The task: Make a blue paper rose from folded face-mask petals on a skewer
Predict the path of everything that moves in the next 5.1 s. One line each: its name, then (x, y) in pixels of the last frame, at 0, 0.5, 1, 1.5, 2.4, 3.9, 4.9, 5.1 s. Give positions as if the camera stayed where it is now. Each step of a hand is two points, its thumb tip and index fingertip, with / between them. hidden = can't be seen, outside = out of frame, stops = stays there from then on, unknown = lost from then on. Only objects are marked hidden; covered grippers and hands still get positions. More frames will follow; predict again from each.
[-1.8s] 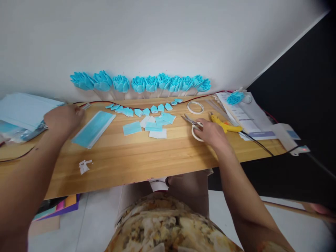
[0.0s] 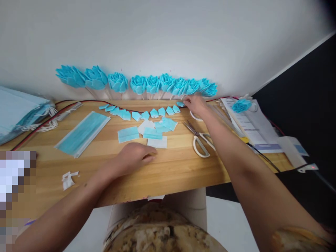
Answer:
white-handled scissors: (199, 139) (199, 139) (199, 139) (199, 139) (199, 124) stops
blue and white mask piece: (128, 134) (128, 134) (128, 134) (128, 134) (128, 134) hidden (124, 136) (120, 134)
blue mask rectangle: (153, 134) (153, 134) (153, 134) (153, 134) (153, 134) (160, 138) (167, 142) (167, 142)
left hand: (153, 155)/(155, 158) (153, 156)/(156, 157) (153, 155)/(156, 157) (152, 156)/(155, 156) (153, 156)/(155, 154) (135, 134)/(142, 134) (141, 146)/(149, 151) (137, 141)/(145, 148)
right hand: (185, 102)/(183, 102) (187, 103)/(185, 100) (185, 103)/(182, 101) (197, 109)/(194, 106) (199, 128)/(202, 120) (169, 133)/(162, 140) (168, 133)/(165, 142) (167, 130)/(158, 135)

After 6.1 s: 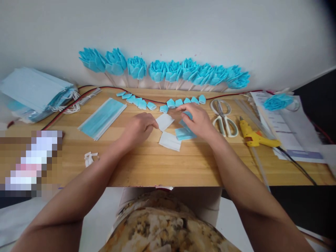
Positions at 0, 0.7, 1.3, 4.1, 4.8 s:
folded blue petal: (164, 109) (159, 102) (159, 102) stops
right hand: (182, 114)/(174, 112) (166, 101)/(164, 103) (165, 104)/(165, 106) (208, 166)/(204, 166) (193, 161)/(195, 173)

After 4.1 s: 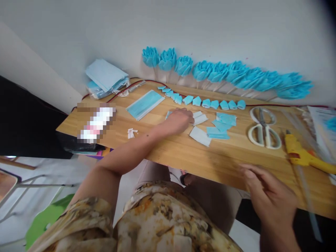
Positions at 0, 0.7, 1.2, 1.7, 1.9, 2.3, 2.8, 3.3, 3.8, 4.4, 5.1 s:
blue and white mask piece: (169, 115) hidden hidden (223, 189) (232, 161) (203, 145) (214, 124) (208, 121) (204, 117) (200, 113) (201, 111)
right hand: (242, 165)/(236, 165) (223, 159)/(222, 171) (222, 159)/(220, 169) (234, 167)/(195, 155) (229, 152)/(191, 152) (204, 143)/(196, 133) (221, 132)/(219, 119) (226, 122)/(217, 117) (216, 114)/(213, 116) (224, 115)/(218, 105) (210, 119)/(208, 117)

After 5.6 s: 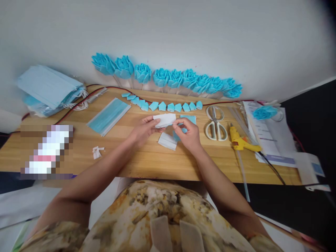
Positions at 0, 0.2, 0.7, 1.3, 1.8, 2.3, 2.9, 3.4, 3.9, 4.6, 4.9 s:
left hand: (163, 120)/(163, 119) (162, 117)/(164, 120) (167, 126)/(165, 116) (164, 124)/(164, 116) (166, 123)/(162, 107) (168, 125)/(165, 128) (164, 122)/(161, 126) (165, 126)/(160, 130) (166, 129)/(162, 134) (169, 128)/(162, 130) (167, 126)/(161, 129)
right hand: (174, 125)/(173, 126) (175, 125)/(173, 126) (175, 125)/(174, 125) (171, 126)/(174, 114) (171, 126)/(173, 111) (171, 127)/(171, 113) (176, 126)/(171, 116) (169, 129)/(167, 130) (171, 127)/(171, 128) (171, 126)/(171, 121) (176, 122)/(170, 118)

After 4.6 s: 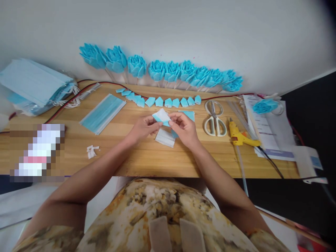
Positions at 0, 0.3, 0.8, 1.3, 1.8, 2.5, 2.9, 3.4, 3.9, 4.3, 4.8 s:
blue and white mask piece: (162, 117) (162, 118) (166, 119) (168, 120) (167, 124) (166, 125) (166, 125) (166, 124) stops
right hand: (168, 122)/(168, 117) (173, 118)/(167, 114) (165, 127)/(165, 114) (166, 125)/(165, 118) (168, 126)/(168, 126) (169, 127)/(168, 127) (169, 128)/(168, 128) (174, 117)/(166, 114) (165, 125)/(166, 124) (163, 128)/(168, 130) (164, 126)/(174, 131)

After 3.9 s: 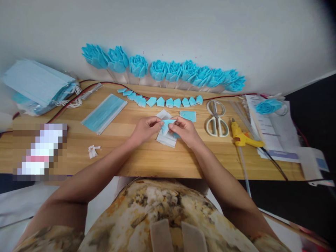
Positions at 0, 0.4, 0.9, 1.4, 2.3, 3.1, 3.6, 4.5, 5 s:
blue and white mask piece: (168, 123) (168, 123) (169, 123) (167, 122) (163, 123) (163, 124) (162, 119) (164, 122) (165, 122)
right hand: (166, 125)/(167, 125) (164, 128)/(169, 130) (166, 126)/(175, 131) (166, 126)/(171, 129) (173, 123)/(165, 124) (171, 124)/(162, 124) (168, 127)/(160, 125) (165, 127)/(165, 114) (167, 126)/(171, 128)

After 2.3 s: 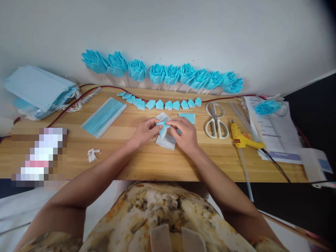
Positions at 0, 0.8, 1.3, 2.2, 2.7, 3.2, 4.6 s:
right hand: (172, 126)/(164, 126) (170, 126)/(161, 127) (167, 129)/(159, 128) (164, 130)/(164, 117) (166, 128)/(170, 131) (169, 126)/(168, 123) (170, 126)/(171, 128)

